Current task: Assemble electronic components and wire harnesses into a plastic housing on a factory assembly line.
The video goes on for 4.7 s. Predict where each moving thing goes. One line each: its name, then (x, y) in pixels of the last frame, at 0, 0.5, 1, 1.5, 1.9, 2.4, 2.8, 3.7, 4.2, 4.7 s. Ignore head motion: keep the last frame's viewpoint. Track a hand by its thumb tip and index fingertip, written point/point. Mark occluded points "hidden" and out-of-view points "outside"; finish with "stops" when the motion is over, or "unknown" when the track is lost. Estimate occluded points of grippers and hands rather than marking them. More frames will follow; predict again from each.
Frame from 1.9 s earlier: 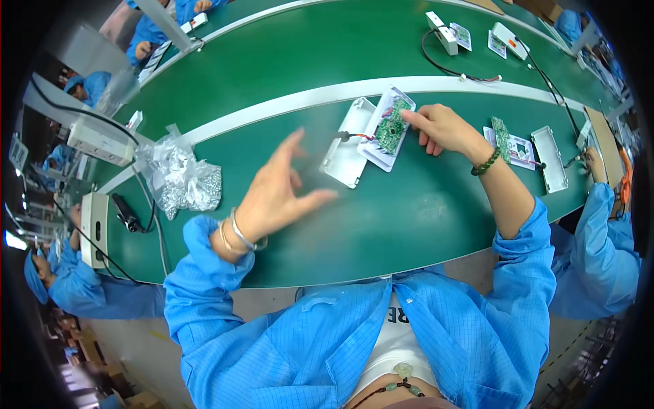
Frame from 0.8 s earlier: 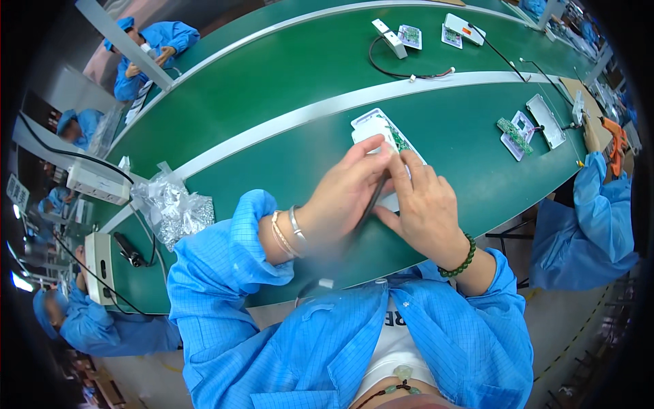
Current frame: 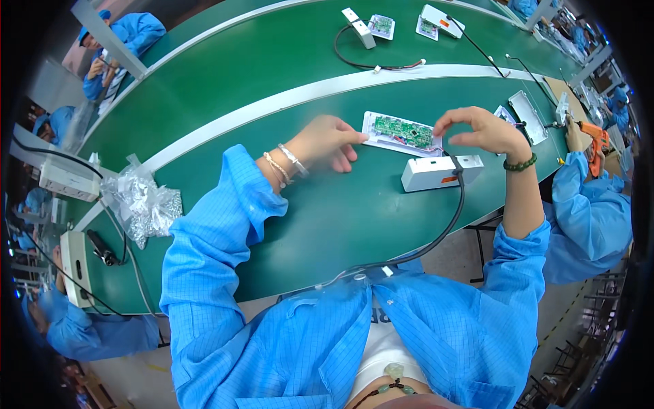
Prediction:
white plastic housing with black cable: (441, 173) (441, 173) (475, 170) (486, 171) (483, 150) (440, 127) (371, 72) (339, 71) (335, 72) (380, 109)
white cover with green circuit board: (403, 134) (403, 135) (438, 142) (446, 143) (453, 125) (376, 74) (343, 85) (326, 80) (321, 76) (369, 106)
left hand: (363, 140)/(351, 143) (366, 151)/(380, 94) (395, 167)/(404, 96) (404, 158)/(408, 98) (434, 166)/(433, 148) (318, 49)/(367, 39) (312, 41)/(347, 50) (310, 34)/(352, 40) (336, 42)/(343, 38) (410, 117)/(403, 89)
right hand: (453, 146)/(441, 131) (408, 217)/(414, 194) (473, 172)/(474, 197) (473, 183)/(486, 173) (489, 163)/(471, 140) (443, 142)/(434, 98) (371, 84)/(382, 41) (352, 68)/(357, 38) (346, 85)/(352, 42) (468, 71)/(426, 64)

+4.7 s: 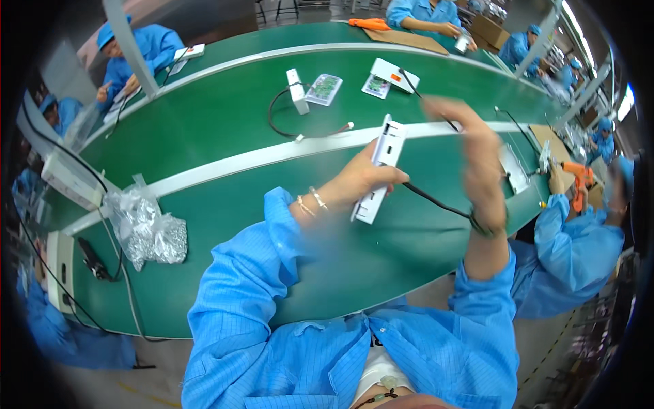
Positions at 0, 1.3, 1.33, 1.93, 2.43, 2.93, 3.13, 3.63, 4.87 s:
white plastic housing with black cable: (381, 170) (411, 215) (402, 228) (197, 122) (190, 109) stops
white cover with green circuit board: (372, 167) (402, 206) (392, 218) (204, 125) (196, 112) stops
white plastic housing with black cable: (297, 91) (297, 91) (297, 91) (297, 91) (270, 103) (301, 91) (312, 90) (345, 98) (338, 110)
white cover with green circuit board: (324, 89) (324, 89) (324, 89) (324, 89) (294, 92) (320, 86) (338, 85) (380, 91) (347, 99)
left hand: (406, 177)/(401, 150) (397, 224)/(375, 200) (389, 224)/(368, 201) (166, 119)/(158, 124) (273, 94)/(259, 106) (287, 83)/(293, 91) (290, 86)/(300, 90) (333, 99)/(334, 91) (342, 137)/(349, 123)
right hand: (458, 143)/(424, 133) (431, 105)/(397, 136) (417, 110)/(391, 137) (341, 107)/(347, 115) (289, 90)/(302, 101) (341, 78)/(325, 98) (361, 95)/(338, 112) (396, 98)/(361, 95) (367, 156)/(375, 121)

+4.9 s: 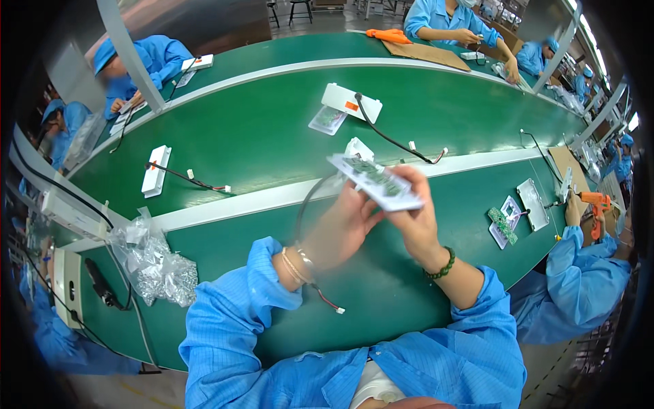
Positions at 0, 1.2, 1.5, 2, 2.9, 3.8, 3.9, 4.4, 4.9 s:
white plastic housing with black cable: (357, 158) (388, 245) (388, 248) (387, 180) (362, 164) (363, 169) (366, 180) (377, 201) (384, 176)
white cover with green circuit board: (375, 182) (328, 207) (337, 239) (318, 138) (342, 169) (318, 183) (320, 191) (352, 210) (368, 176)
left hand: (361, 192)/(367, 165) (304, 179)/(332, 197) (320, 223)/(343, 216) (273, 146)/(303, 126) (352, 130)/(360, 137) (385, 177)/(385, 147) (387, 192)/(387, 166) (402, 203)/(403, 190) (387, 214)/(372, 192)
right hand: (387, 210)/(396, 166) (398, 194)/(363, 215) (393, 206)/(351, 232) (396, 171)/(390, 147) (364, 159)/(372, 123) (362, 187)/(378, 124) (415, 180)/(403, 130) (387, 112)/(377, 146) (397, 107)/(396, 127)

